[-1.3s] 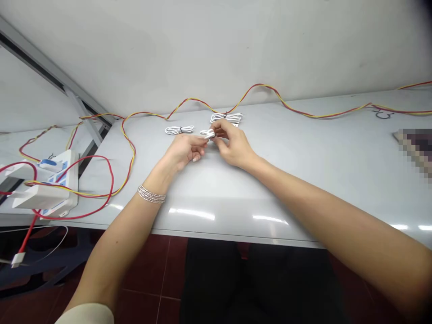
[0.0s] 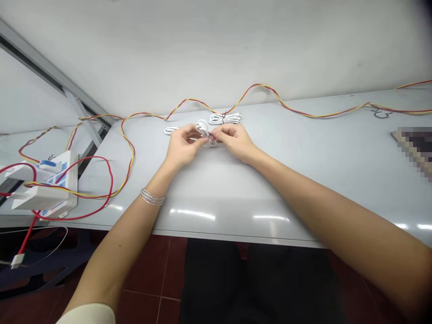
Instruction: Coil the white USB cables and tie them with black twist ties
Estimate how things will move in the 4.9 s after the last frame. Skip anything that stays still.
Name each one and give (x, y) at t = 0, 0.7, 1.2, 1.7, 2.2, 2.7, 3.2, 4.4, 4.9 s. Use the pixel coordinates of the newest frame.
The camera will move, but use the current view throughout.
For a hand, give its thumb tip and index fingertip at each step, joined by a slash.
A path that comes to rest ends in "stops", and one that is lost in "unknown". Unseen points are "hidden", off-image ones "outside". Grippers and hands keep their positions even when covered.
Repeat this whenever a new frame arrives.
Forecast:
white USB cable: (207, 132) (207, 134) (208, 133) (208, 131) (194, 127) (206, 150) stops
black twist tie: (209, 135) (208, 135) (207, 134) (211, 132) (211, 121) (203, 133) (208, 137) (195, 125) (200, 124)
left hand: (212, 140)/(207, 134) (212, 136)/(205, 131) (210, 133)/(206, 129) (211, 137)/(205, 126) (194, 130)/(191, 122) (207, 135)/(205, 127) (207, 136)/(206, 137) (204, 135)/(198, 141) (207, 129)/(204, 135)
right hand: (208, 130)/(213, 140) (212, 138)/(212, 139) (213, 137)/(214, 138) (213, 132)/(216, 135) (221, 122)/(224, 126) (212, 133)/(213, 138) (210, 137)/(211, 140) (211, 137)/(208, 140) (213, 134)/(212, 137)

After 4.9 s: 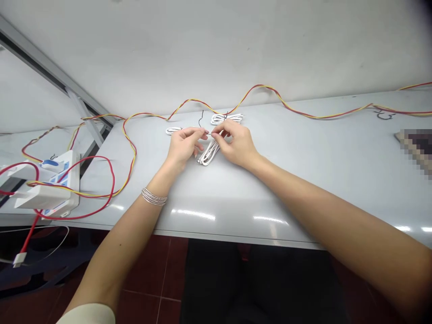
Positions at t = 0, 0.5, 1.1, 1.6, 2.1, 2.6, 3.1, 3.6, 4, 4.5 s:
black twist tie: (202, 124) (203, 129) (211, 133) (213, 138) (212, 135) (204, 143) (209, 137) (208, 134) (203, 142) (207, 135)
left hand: (209, 130)/(206, 135) (203, 125)/(203, 129) (216, 135)/(212, 136) (219, 143)/(213, 143) (216, 139)/(212, 141) (213, 137)/(209, 139) (214, 138)/(209, 138) (209, 137)/(206, 137) (211, 134)/(204, 140) (206, 137)/(205, 137)

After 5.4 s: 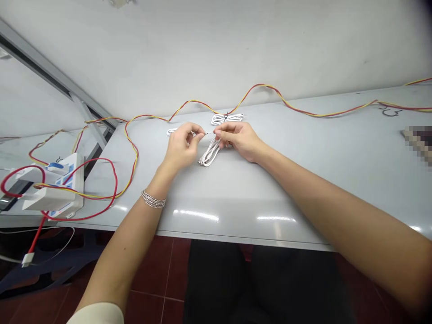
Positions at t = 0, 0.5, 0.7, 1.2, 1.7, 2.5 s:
black twist tie: (207, 133) (205, 130) (204, 133) (205, 136) (209, 132) (217, 132)
left hand: (202, 136)/(203, 137) (204, 131)/(202, 134) (207, 134)/(203, 135) (208, 135)/(203, 134) (210, 136)/(204, 135) (218, 152)/(216, 145)
right hand: (213, 133)/(215, 134) (213, 127)/(218, 140) (213, 128)/(218, 139) (213, 128)/(218, 139) (215, 133)/(219, 134) (223, 124)/(220, 128)

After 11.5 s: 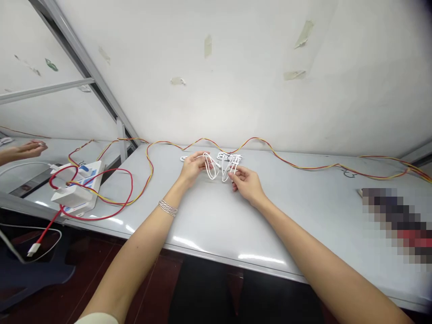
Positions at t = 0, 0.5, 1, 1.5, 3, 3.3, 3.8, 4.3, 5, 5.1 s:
white USB cable: (220, 167) (221, 169) (220, 171) (219, 173) (222, 173) (221, 175) (224, 175) stops
left hand: (209, 157)/(209, 155) (215, 165)/(214, 158) (210, 160)/(215, 166) (213, 156)/(217, 164) (214, 169)/(215, 158) (217, 169)/(215, 155) (216, 170)/(215, 161) (216, 168)/(215, 159) (216, 164)/(215, 161) (215, 163)/(214, 160)
right hand: (227, 174)/(228, 170) (233, 167)/(234, 173) (224, 176)/(225, 172) (216, 187)/(222, 174) (226, 173)/(227, 171) (216, 193)/(220, 175) (222, 180)/(224, 180) (223, 174)/(224, 175) (224, 177)/(226, 180) (224, 175)/(227, 179)

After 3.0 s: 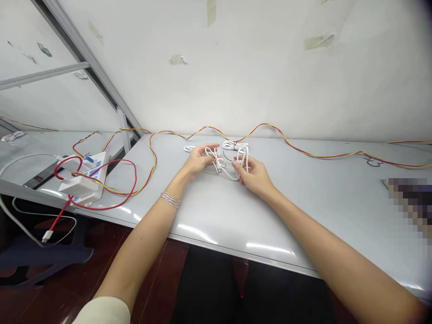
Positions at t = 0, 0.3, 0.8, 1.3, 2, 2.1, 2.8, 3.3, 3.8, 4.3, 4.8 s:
white USB cable: (227, 163) (226, 165) (230, 164) (230, 165) (230, 165) (230, 165) (234, 167) (241, 164) (238, 166) (234, 163) (231, 165)
left hand: (219, 159)/(220, 146) (222, 158)/(220, 144) (221, 159)/(220, 150) (221, 157)/(219, 147) (221, 153)/(219, 150) (220, 151)/(219, 149) (228, 164)/(228, 157) (221, 158)/(229, 157) (227, 156)/(232, 158) (216, 144)/(217, 139) (226, 160)/(219, 144)
right hand: (231, 162)/(233, 161) (220, 183)/(225, 165) (227, 170)/(229, 170) (228, 164)/(229, 165) (229, 166)/(231, 170) (230, 165)/(233, 169) (228, 166)/(229, 170) (234, 161)/(234, 165) (234, 158)/(234, 164) (231, 164)/(229, 172) (227, 167)/(228, 168)

